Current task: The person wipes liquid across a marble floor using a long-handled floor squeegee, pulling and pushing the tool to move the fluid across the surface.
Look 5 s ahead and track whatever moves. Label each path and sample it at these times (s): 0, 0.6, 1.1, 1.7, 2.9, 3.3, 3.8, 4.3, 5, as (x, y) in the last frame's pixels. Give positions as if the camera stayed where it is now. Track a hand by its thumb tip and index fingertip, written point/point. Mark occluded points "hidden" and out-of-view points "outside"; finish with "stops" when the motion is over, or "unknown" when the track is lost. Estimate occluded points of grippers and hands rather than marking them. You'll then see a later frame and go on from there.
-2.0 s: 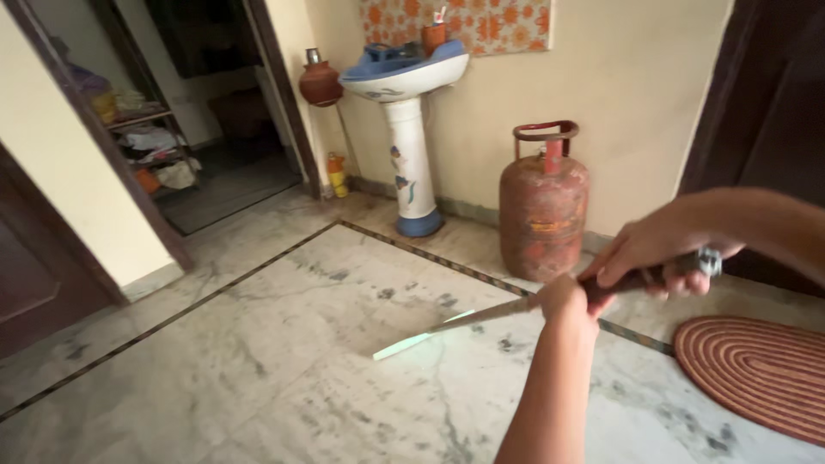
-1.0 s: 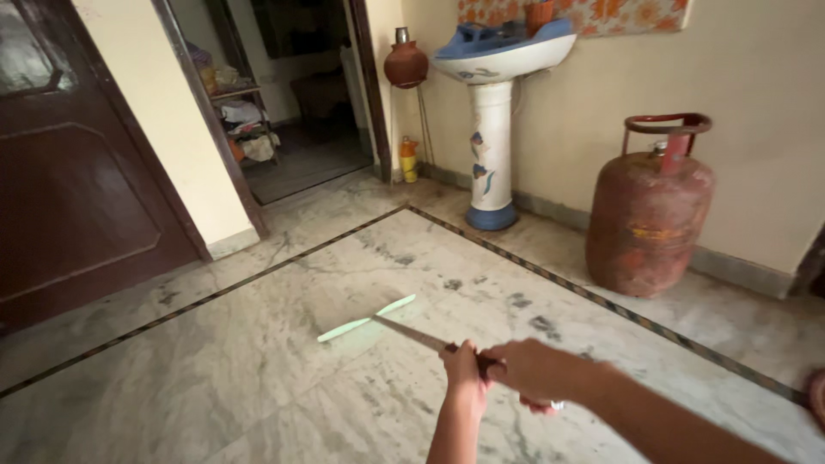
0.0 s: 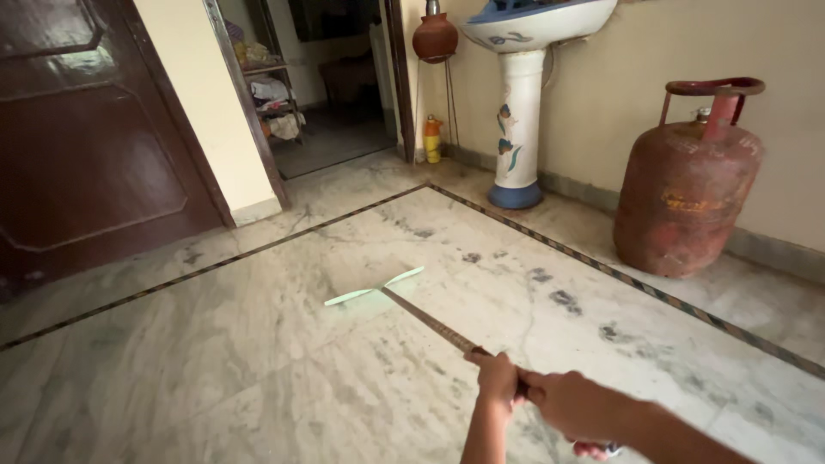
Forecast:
long-handled floor squeegee with green blade: (436, 325) (502, 380) (528, 396) (501, 370) (456, 460) outside outside (476, 443) outside
left hand: (503, 354)/(465, 358) (593, 391)/(552, 381) (613, 412)/(551, 402) (556, 395)/(521, 396) outside outside outside outside/(492, 455) outside
right hand: (536, 387)/(517, 395) outside outside outside outside outside outside outside outside

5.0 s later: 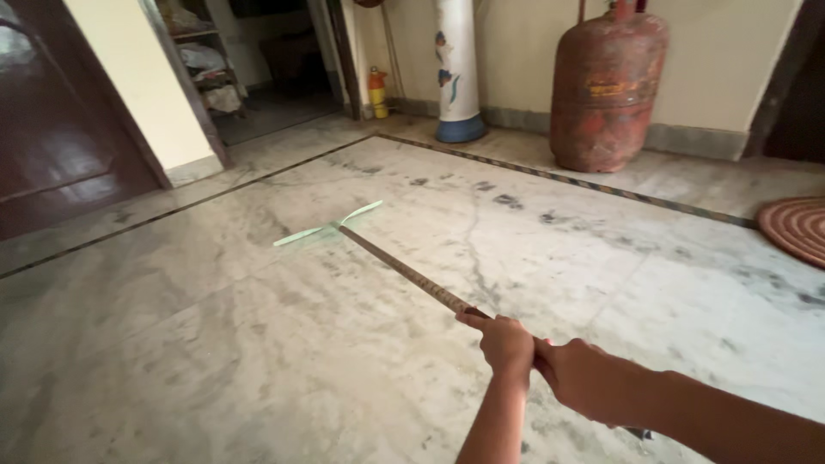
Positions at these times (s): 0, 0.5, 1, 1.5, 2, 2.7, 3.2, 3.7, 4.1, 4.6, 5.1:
long-handled floor squeegee with green blade: (415, 277) (410, 262) (430, 270) (458, 288) (462, 295) (412, 322) (365, 347) (260, 457) outside outside outside
left hand: (506, 321)/(458, 318) (458, 289)/(425, 288) (467, 304)/(431, 303) (497, 324)/(458, 318) (510, 323)/(463, 326) (448, 356)/(405, 353) (405, 380)/(367, 366) (335, 460)/(289, 459) outside outside outside
right hand: (544, 356)/(541, 366) (504, 331)/(488, 333) (524, 337)/(506, 342) (557, 385)/(555, 384) (599, 377)/(588, 394) (499, 420)/(502, 438) outside outside outside outside outside

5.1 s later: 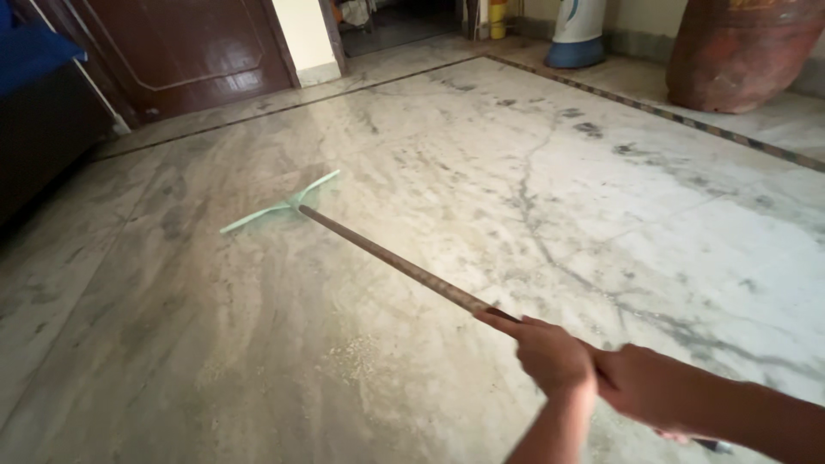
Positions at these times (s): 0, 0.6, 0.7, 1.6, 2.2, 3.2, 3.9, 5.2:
long-handled floor squeegee with green blade: (412, 271) (481, 240) (495, 225) (595, 155) (586, 167) (641, 152) (649, 182) (684, 176)
left hand: (545, 303)/(492, 300) (597, 286)/(541, 281) (588, 268)/(535, 259) (611, 199)/(617, 199) (634, 207)/(653, 221) (701, 190)/(694, 191) (687, 241)/(689, 238) (720, 240)/(724, 238)
right hand: (583, 372)/(584, 378) (659, 341)/(640, 318) (634, 323)/(617, 298) (639, 200)/(624, 205) (644, 188)/(615, 226) (674, 196)/(651, 196) (656, 229)/(638, 246) (698, 221)/(678, 248)

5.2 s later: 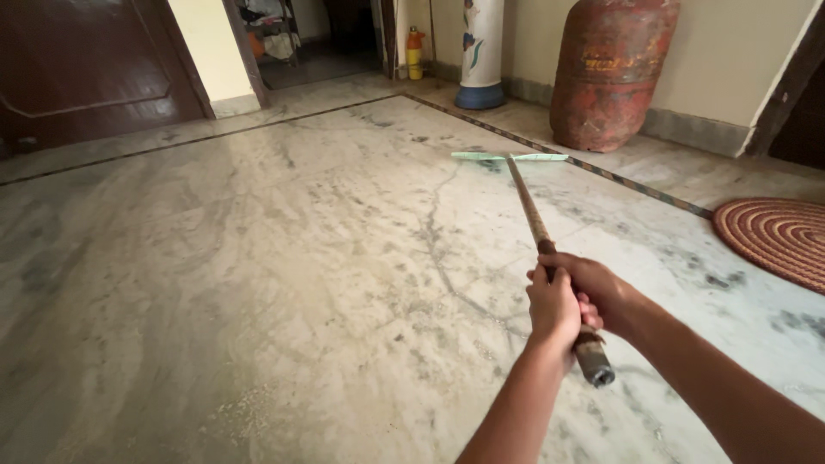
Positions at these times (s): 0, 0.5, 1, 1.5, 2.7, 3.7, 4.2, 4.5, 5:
long-handled floor squeegee with green blade: (532, 215) (532, 215) (550, 198) (563, 182) (558, 215) (619, 200) (633, 207) (631, 217) (630, 219)
left hand: (563, 271)/(568, 269) (570, 266)/(573, 276) (626, 235)/(624, 229) (656, 200)/(646, 191) (582, 290)/(577, 273) (726, 263)/(706, 235) (661, 274)/(662, 282) (653, 292)/(651, 293) (657, 294)/(657, 298)
right hand: (545, 255)/(533, 280) (546, 253)/(530, 270) (640, 201)/(621, 186) (676, 227)/(696, 220) (565, 266)/(558, 279) (662, 244)/(652, 227) (626, 252)/(630, 260) (624, 266)/(629, 271) (619, 265)/(622, 275)

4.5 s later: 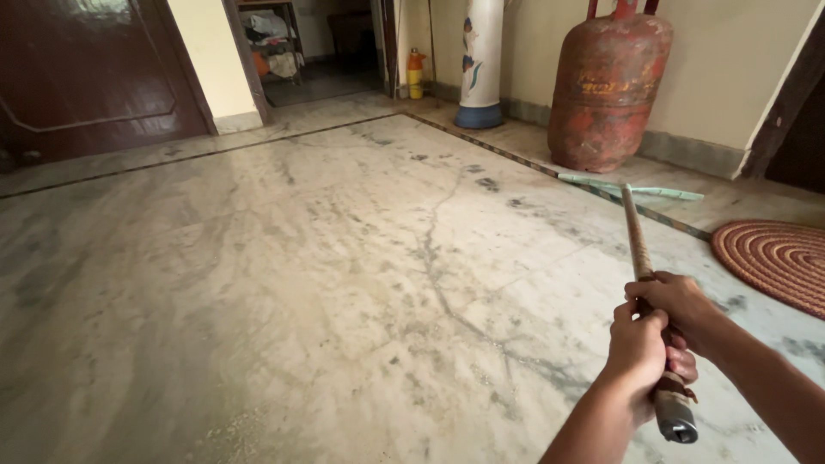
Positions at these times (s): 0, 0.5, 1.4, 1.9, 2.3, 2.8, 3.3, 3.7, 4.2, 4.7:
long-handled floor squeegee with green blade: (637, 241) (636, 244) (612, 238) (541, 222) (511, 236) (507, 236) (508, 235) (523, 231) (556, 231) (551, 223)
left hand: (662, 321)/(661, 322) (667, 324)/(667, 328) (684, 324)/(681, 320) (602, 294)/(582, 274) (551, 296)/(545, 284) (537, 311)/(539, 305) (550, 293)/(550, 296) (598, 283)/(604, 294) (668, 273)/(687, 282) (665, 269)/(689, 275)
right hand: (630, 291)/(636, 297) (626, 291)/(629, 301) (628, 274)/(623, 275) (570, 266)/(558, 266) (523, 271)/(544, 248) (518, 284)/(527, 269) (523, 275)/(531, 271) (545, 270)/(552, 269) (625, 339)/(631, 310) (600, 300)/(586, 271)

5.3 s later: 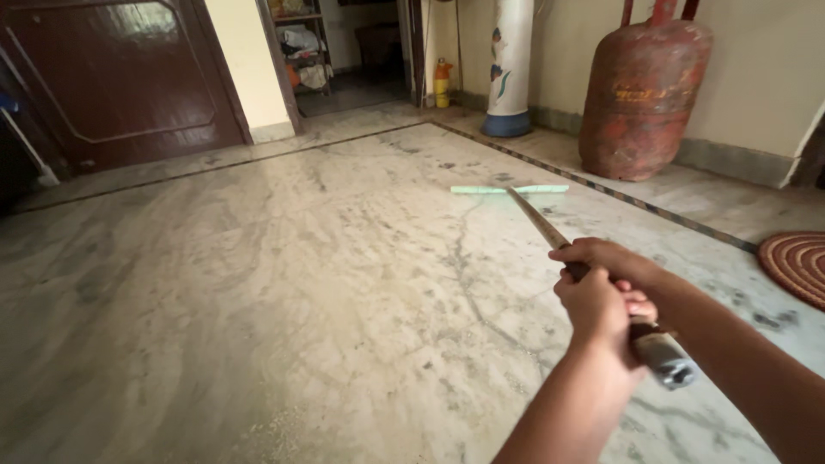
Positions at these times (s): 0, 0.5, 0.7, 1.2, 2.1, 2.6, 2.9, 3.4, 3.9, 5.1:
long-handled floor squeegee with green blade: (545, 228) (523, 238) (521, 238) (532, 245) (545, 243) (503, 215) (478, 221) (467, 251) (489, 257) (505, 252)
left hand: (602, 270)/(609, 278) (548, 288)/(555, 296) (546, 289)/(551, 296) (577, 301)/(590, 319) (629, 278)/(642, 291) (534, 274)/(540, 278) (507, 281)/(507, 275) (496, 305)/(500, 300) (557, 316)/(558, 317) (607, 308)/(616, 302)
right hand: (560, 264)/(557, 263) (526, 276)/(530, 270) (523, 275)/(527, 275) (539, 281)/(542, 278) (588, 302)/(583, 290) (508, 255)/(508, 253) (492, 271)/(489, 262) (488, 295)/(483, 284) (517, 301)/(513, 316) (571, 310)/(557, 301)

